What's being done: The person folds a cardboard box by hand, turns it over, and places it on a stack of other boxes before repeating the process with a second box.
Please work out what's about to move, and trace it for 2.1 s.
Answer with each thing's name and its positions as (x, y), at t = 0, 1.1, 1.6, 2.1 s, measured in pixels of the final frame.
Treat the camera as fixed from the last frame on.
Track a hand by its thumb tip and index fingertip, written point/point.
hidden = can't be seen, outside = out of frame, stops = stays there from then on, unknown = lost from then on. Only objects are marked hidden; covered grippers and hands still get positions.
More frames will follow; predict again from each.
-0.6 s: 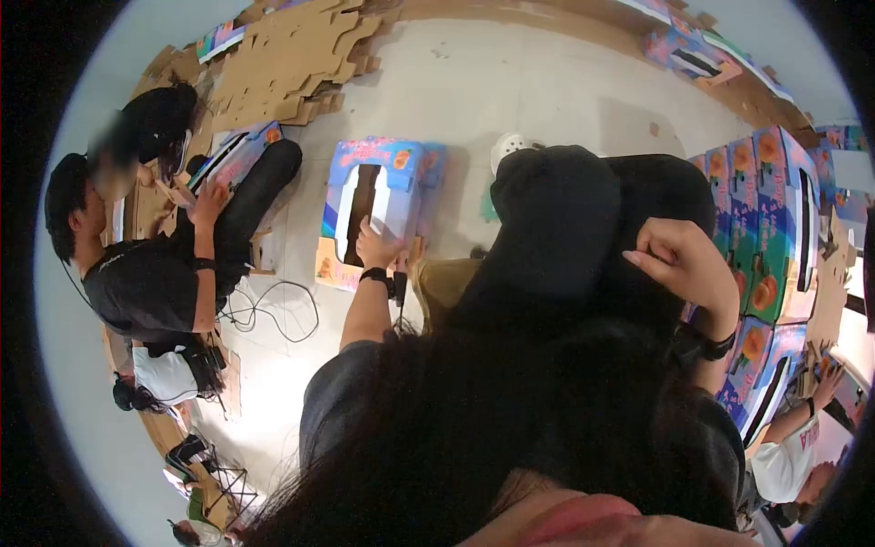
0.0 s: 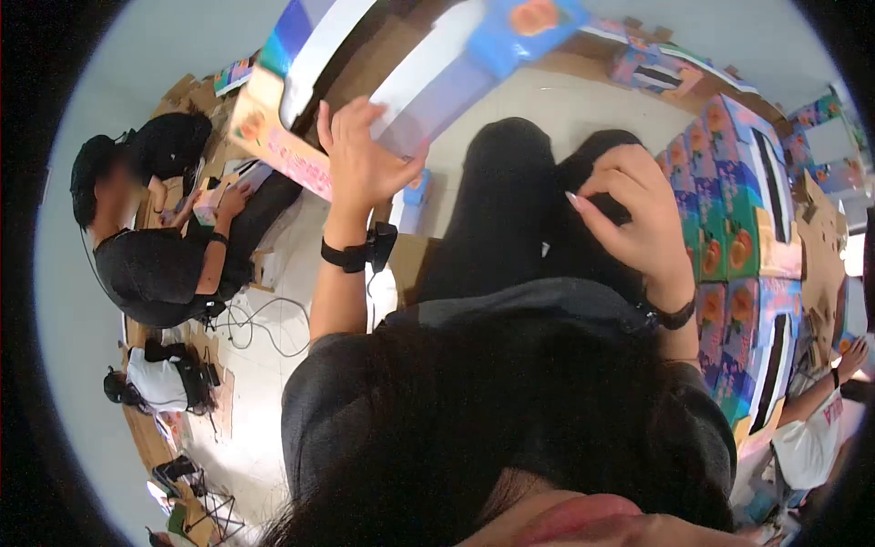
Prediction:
colorful peach-print cardboard box: (390, 75) (618, 178) (615, 209) (613, 221)
left hand: (419, 144)/(381, 108) (587, 244)/(592, 204) (570, 326)/(601, 277) (483, 239)/(530, 135)
right hand: (580, 198)/(598, 194) (708, 245)/(748, 216) (777, 229)/(788, 199) (775, 271)/(783, 230)

